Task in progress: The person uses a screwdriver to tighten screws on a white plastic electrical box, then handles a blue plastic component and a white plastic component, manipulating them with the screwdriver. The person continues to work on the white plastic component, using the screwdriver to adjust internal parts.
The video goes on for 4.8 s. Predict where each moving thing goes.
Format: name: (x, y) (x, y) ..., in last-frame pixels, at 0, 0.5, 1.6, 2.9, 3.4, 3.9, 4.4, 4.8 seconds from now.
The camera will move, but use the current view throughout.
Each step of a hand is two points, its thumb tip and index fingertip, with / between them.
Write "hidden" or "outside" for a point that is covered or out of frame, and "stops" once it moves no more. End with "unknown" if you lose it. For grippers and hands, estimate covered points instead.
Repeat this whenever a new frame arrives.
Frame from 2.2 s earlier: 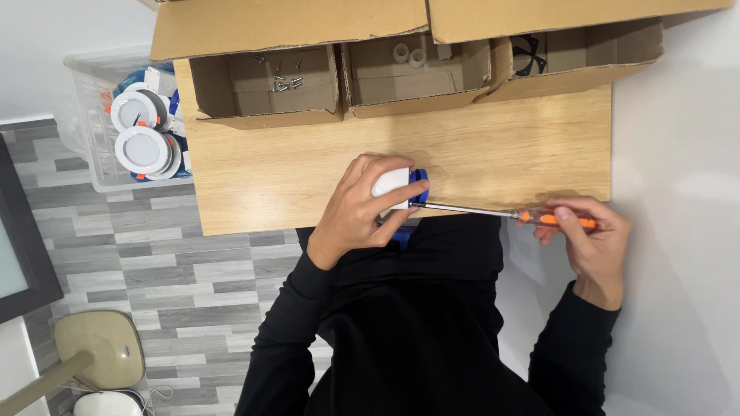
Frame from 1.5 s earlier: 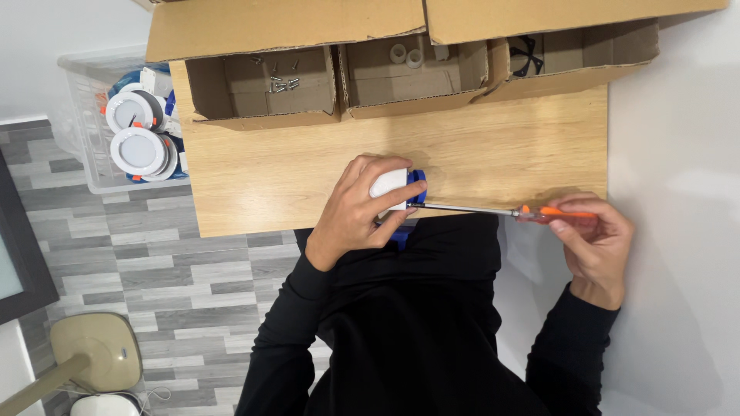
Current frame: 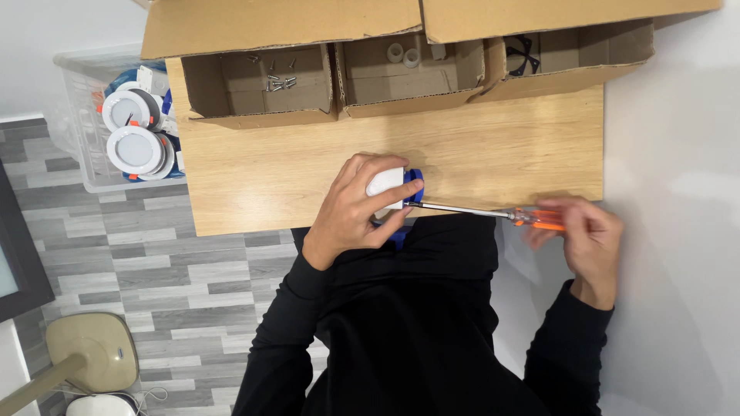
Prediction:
orange-handled screwdriver: (511, 215) (512, 210) (522, 212) (531, 192) (530, 198) (525, 202) (520, 201) (516, 199)
white plastic electrical box: (386, 188) (386, 187) (386, 188) (388, 191) (388, 195) (385, 179) (386, 173) (384, 170)
blue socket with black back: (414, 187) (415, 186) (415, 186) (415, 192) (413, 190) (409, 173) stops
left hand: (411, 202)/(420, 184) (404, 202)/(420, 183) (415, 200)/(421, 184) (420, 221)/(407, 159) (423, 215)/(409, 174) (418, 201)/(404, 177) (414, 198)/(404, 179) (413, 195)/(411, 174)
right hand: (564, 201)/(541, 208) (541, 226)/(557, 206) (576, 209)/(570, 207) (586, 215)/(593, 196) (604, 211)/(592, 202) (596, 211)/(586, 203) (586, 210)/(578, 199) (579, 208)/(571, 198)

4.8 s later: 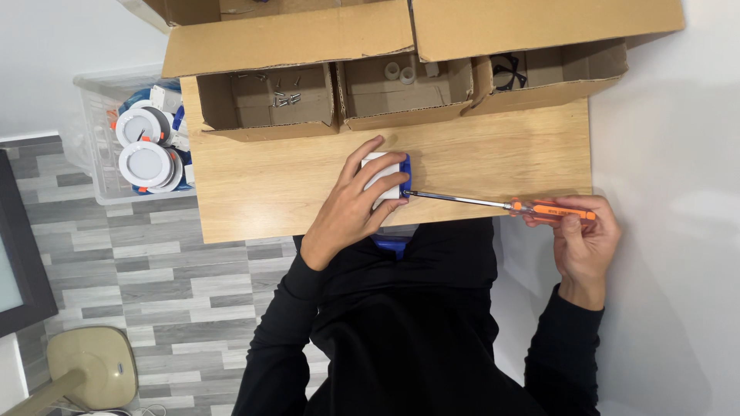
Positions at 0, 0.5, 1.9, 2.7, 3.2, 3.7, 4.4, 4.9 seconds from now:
right hand: (568, 213)/(561, 203) (557, 202)/(549, 201) (547, 198)/(528, 199) (539, 209)/(535, 204) (545, 198)/(532, 203) (538, 220)/(543, 200) (543, 206)/(536, 193) (532, 217)/(545, 204)

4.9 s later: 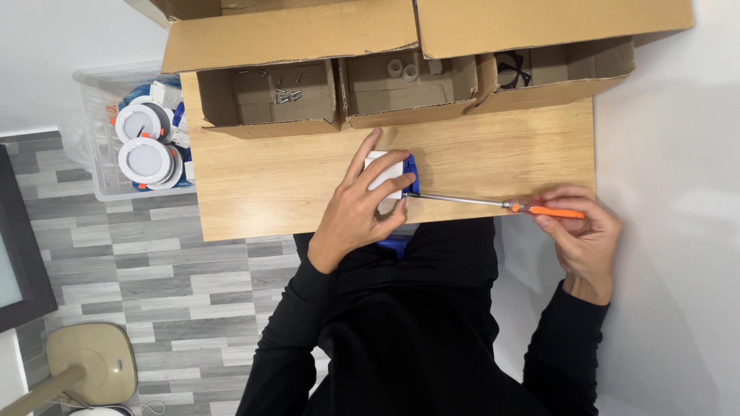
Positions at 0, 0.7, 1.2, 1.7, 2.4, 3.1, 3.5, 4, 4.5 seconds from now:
orange-handled screwdriver: (502, 205) (504, 206) (517, 209) (521, 206) (519, 201) (493, 173) (469, 170) (461, 165) (459, 163)
white plastic electrical box: (384, 174) (386, 175) (384, 177) (384, 179) (387, 187) (391, 196) (379, 205) (381, 205) (408, 225)
blue socket with black back: (412, 174) (414, 176) (410, 177) (408, 178) (412, 185) (414, 193) (398, 204) (400, 203) (418, 219)
left hand: (404, 196)/(412, 182) (405, 193)/(413, 184) (411, 196)/(412, 184) (421, 204)/(418, 198) (343, 136)/(327, 119) (431, 222)/(424, 166) (414, 228)/(406, 178) (415, 222)/(414, 188) (422, 249)/(416, 204)
right hand: (535, 219)/(548, 206) (548, 214)/(550, 209) (557, 223)/(566, 221) (566, 223)/(574, 221) (564, 221)/(569, 219) (528, 194)/(535, 186) (496, 191)/(506, 180) (482, 189)/(498, 174) (437, 201)/(433, 185)

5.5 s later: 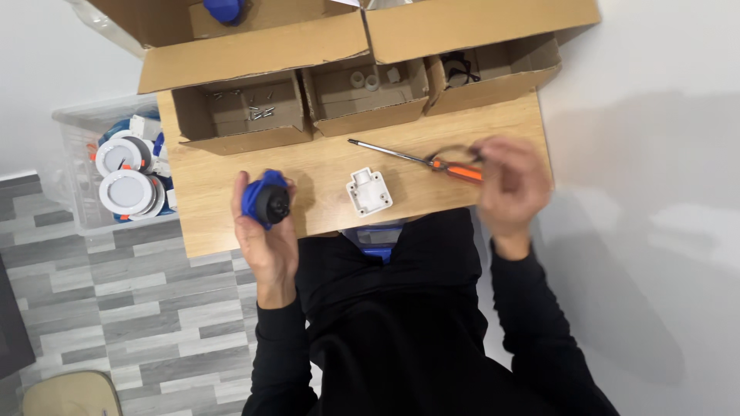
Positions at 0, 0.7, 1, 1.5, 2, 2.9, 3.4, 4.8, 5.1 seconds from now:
orange-handled screwdriver: (424, 162) (424, 162) (415, 158) (417, 197) (392, 214) (396, 225) (393, 216) (383, 216) (386, 210)
blue socket with black back: (266, 200) (299, 205) (299, 203) (311, 174) (327, 165) (339, 173) (340, 172) (335, 172) (342, 171)
left hand: (237, 220)/(241, 175) (257, 208)/(295, 178) (254, 203)/(302, 178) (260, 160)/(333, 153) (282, 135)/(353, 147) (328, 143)/(368, 163) (324, 140)/(370, 163) (315, 142)/(362, 162) (321, 141)/(367, 161)
right hand: (485, 147)/(480, 149) (403, 171)/(406, 156) (415, 163)/(413, 159) (425, 215)/(413, 188) (398, 229)/(383, 204) (404, 234)/(384, 211) (402, 230)/(387, 208) (398, 233)/(380, 214) (409, 224)/(386, 209)

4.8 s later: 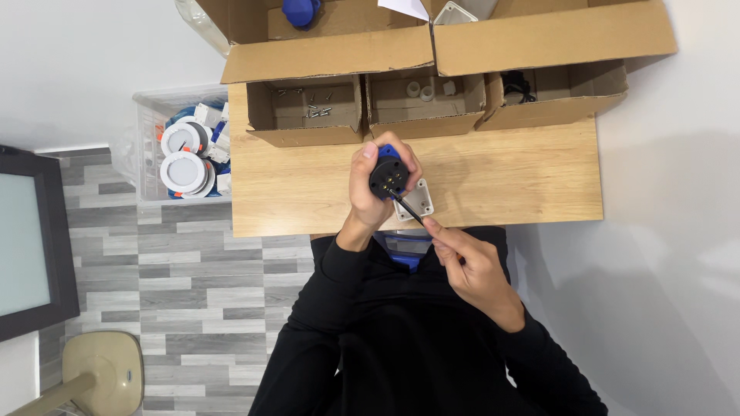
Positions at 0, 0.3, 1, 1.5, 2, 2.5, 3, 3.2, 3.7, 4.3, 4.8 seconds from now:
orange-handled screwdriver: (422, 223) (426, 218) (415, 244) (467, 248) (509, 247) (730, 11) outside outside (619, 41) (617, 102) (618, 119)
blue socket with black back: (388, 173) (394, 173) (388, 185) (380, 192) (363, 247) (391, 150) outside outside outside (467, 4) (465, 13)
left hand: (374, 143)/(413, 168) (379, 143)/(418, 167) (377, 156)/(415, 182) (344, 175)/(400, 164) (307, 255)/(372, 198) (309, 199)/(359, 67) outside outside (421, 11)/outside (431, 33)/outside (436, 49)/outside
right hand: (438, 240)/(423, 219) (449, 233)/(429, 216) (431, 255)/(411, 234) (477, 266)/(466, 237) (507, 263)/(509, 231) (684, 44)/outside outside (470, 60)/outside (468, 52)/outside (478, 53)/outside (466, 48)/outside

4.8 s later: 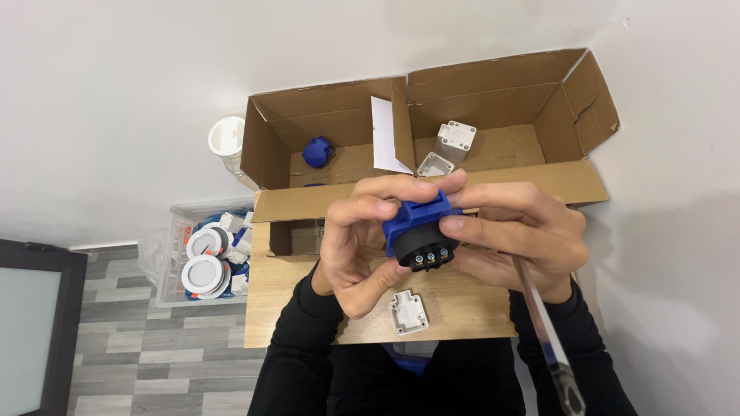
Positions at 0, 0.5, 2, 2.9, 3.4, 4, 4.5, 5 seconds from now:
orange-handled screwdriver: (532, 295) (525, 277) (490, 196) (468, 216) (466, 224) (464, 227) stops
blue socket with black back: (422, 232) (421, 222) (397, 171) (397, 176) (396, 179) stops
left hand: (404, 258)/(393, 218) (402, 251)/(394, 209) (423, 217)/(384, 125) (371, 192)/(403, 118) (364, 185)/(418, 123) (359, 188)/(417, 126) (357, 191)/(411, 126) (355, 194)/(410, 125)
right hand: (430, 236)/(452, 216) (438, 242)/(451, 203) (420, 199)/(442, 150) (409, 204)/(424, 164) (407, 205)/(420, 172) stops

